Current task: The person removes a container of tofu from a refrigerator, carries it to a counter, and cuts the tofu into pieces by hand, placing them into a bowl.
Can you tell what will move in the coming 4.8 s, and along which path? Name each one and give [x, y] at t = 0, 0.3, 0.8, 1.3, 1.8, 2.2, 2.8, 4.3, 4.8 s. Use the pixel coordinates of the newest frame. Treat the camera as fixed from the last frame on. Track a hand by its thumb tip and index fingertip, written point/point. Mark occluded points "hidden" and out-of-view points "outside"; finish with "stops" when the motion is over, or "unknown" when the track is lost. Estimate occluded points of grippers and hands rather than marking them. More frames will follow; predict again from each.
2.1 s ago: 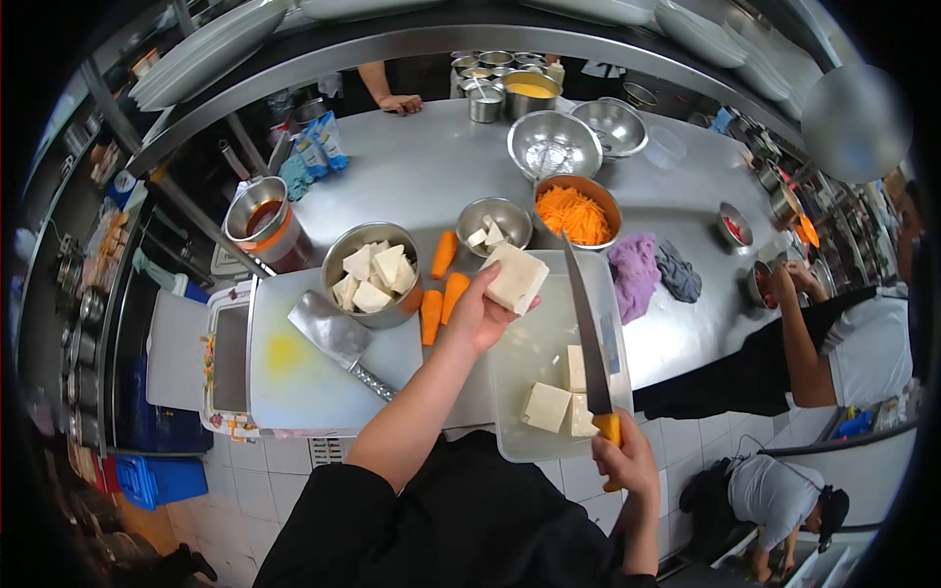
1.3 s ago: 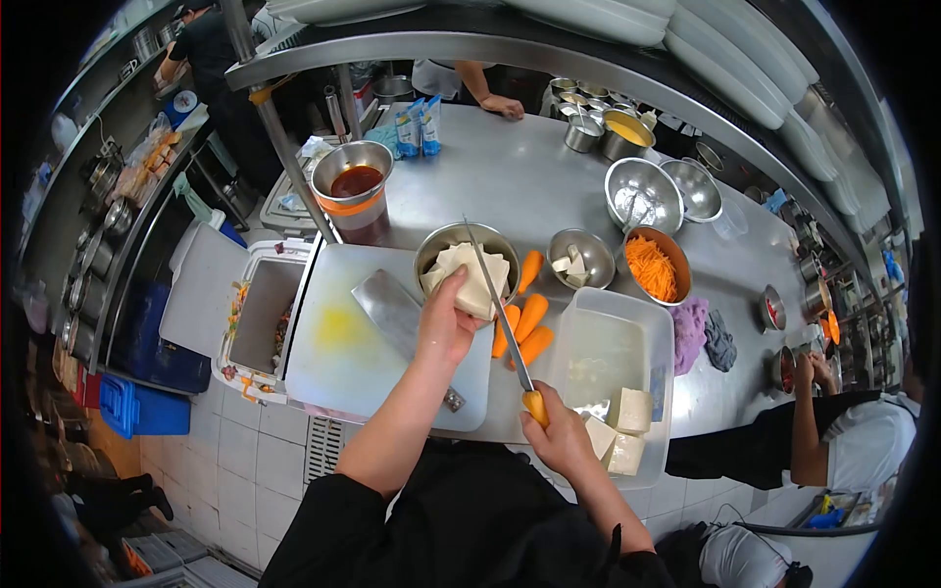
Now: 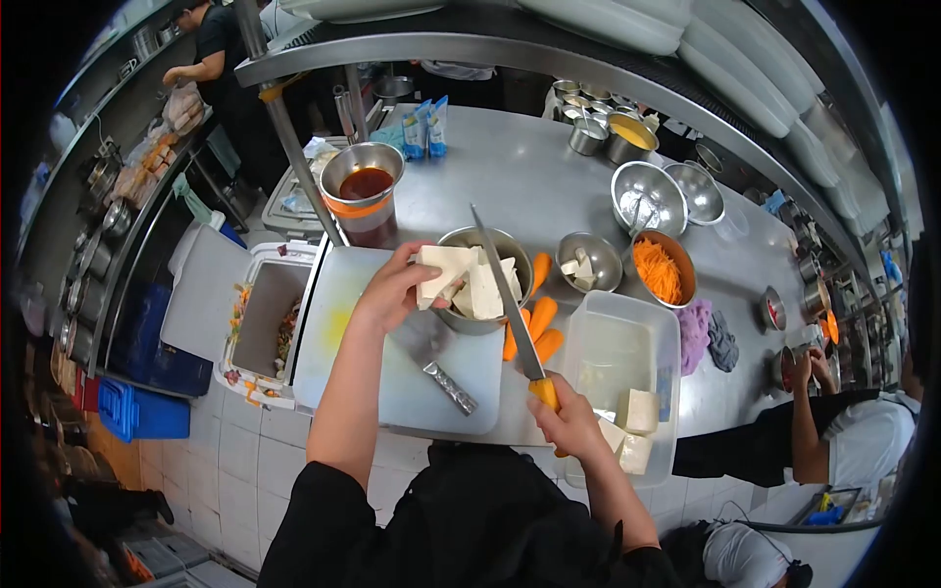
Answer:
yellow-handled knife: [516, 326] [504, 332] [496, 335] [490, 360] [539, 332] [580, 352] [611, 362] [701, 404] [697, 409]
white tofu block: [444, 273] [456, 272] [457, 276] [449, 286] [451, 242] [491, 235] hidden hidden hidden
white tofu block: [609, 435] [609, 435] [609, 435] [609, 435] [609, 435] [609, 435] hidden [609, 447] [652, 386]
left hand: [431, 262]/[428, 242] [446, 263]/[457, 243] [448, 268]/[460, 249] [443, 277]/[455, 254] [475, 236]/[450, 223] [507, 232]/[488, 228] [517, 237]/[507, 230] [602, 457]/[606, 422] [648, 381]/[643, 358]
right hand: [532, 400]/[535, 384] [524, 403]/[533, 373] [516, 403]/[526, 377] [509, 406]/[514, 391] [543, 397]/[544, 396] [571, 412]/[572, 410] [597, 417]/[598, 411] [684, 451]/[684, 435] [677, 455]/[679, 440]

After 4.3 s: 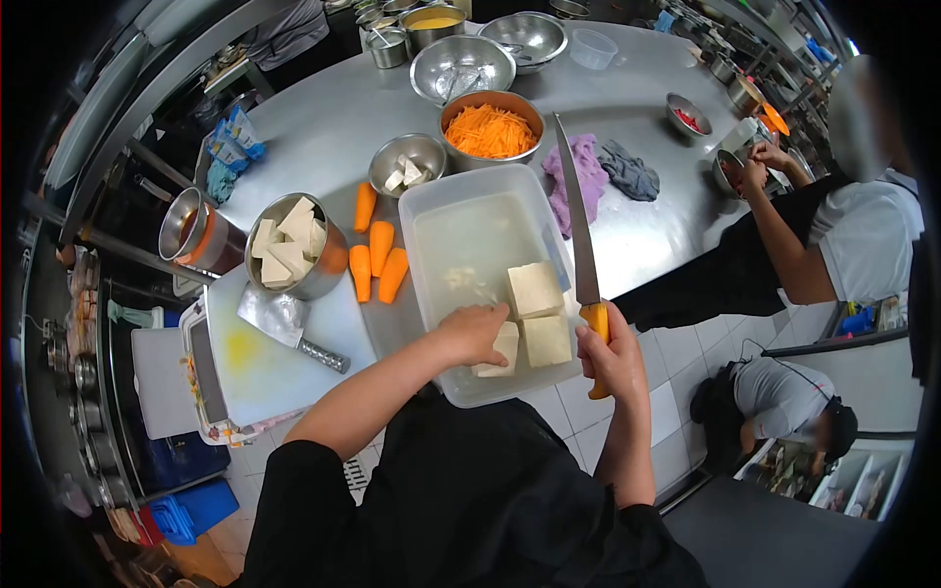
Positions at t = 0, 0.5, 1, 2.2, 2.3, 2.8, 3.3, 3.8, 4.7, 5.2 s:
yellow-handled knife: [582, 256] [577, 264] [515, 290] [505, 294] [504, 295] [500, 296] [561, 347] [491, 256] [483, 273] [317, 282]
white tofu block: [497, 348] [489, 262] [468, 218] [481, 216] [484, 215] [488, 214] [445, 202] [449, 203] [438, 201] [252, 230]
left hand: [502, 361]/[494, 319] [485, 258]/[482, 234] [425, 197]/[466, 192] [437, 189]/[491, 191] [442, 188]/[491, 190] [451, 186]/[491, 188] [421, 185]/[441, 184] [435, 190]/[447, 184] [422, 195]/[431, 181] [238, 224]/[248, 212]
right hand: [581, 324]/[583, 301] [569, 333]/[572, 310] [529, 361]/[532, 337] [519, 359]/[527, 337] [519, 356]/[524, 334] [513, 353]/[523, 336] [587, 403]/[587, 391] [506, 338]/[518, 305] [496, 335]/[504, 302] [346, 326]/[351, 305]

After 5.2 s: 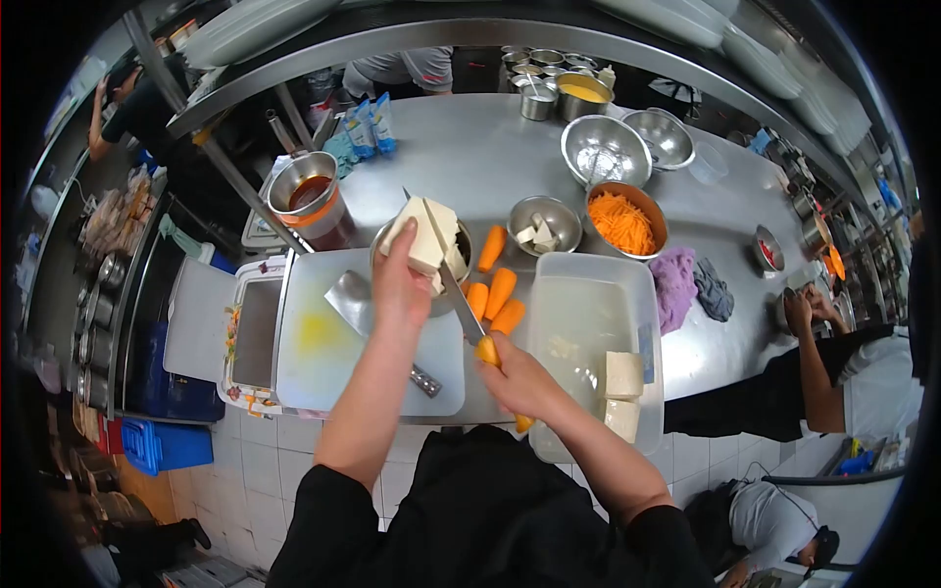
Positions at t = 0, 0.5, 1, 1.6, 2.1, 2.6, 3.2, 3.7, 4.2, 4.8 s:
yellow-handled knife: [463, 310] [444, 297] [440, 293] [443, 302] [448, 320] [466, 318] [503, 314] [542, 330] [502, 348] [342, 374]
white tofu block: [422, 235] [362, 238] [392, 243] [401, 247] [401, 255] [370, 236] [399, 229] hidden hidden hidden
left hand: [406, 221]/[409, 212] [363, 227]/[357, 218] [372, 234]/[396, 224] [382, 240]/[411, 229] [393, 240]/[417, 230] [384, 221]/[374, 224] [401, 226]/[387, 214] [456, 284]/[462, 256] [347, 261]/[345, 244] [319, 474]/[316, 482]
right hand: [483, 362]/[486, 342] [453, 342]/[452, 337] [465, 372]/[475, 341] [468, 373]/[480, 345] [469, 366]/[465, 362] [486, 358]/[477, 354] [515, 363]/[508, 357] [544, 377]/[540, 374] [506, 407]/[507, 404] [389, 427]/[368, 385]

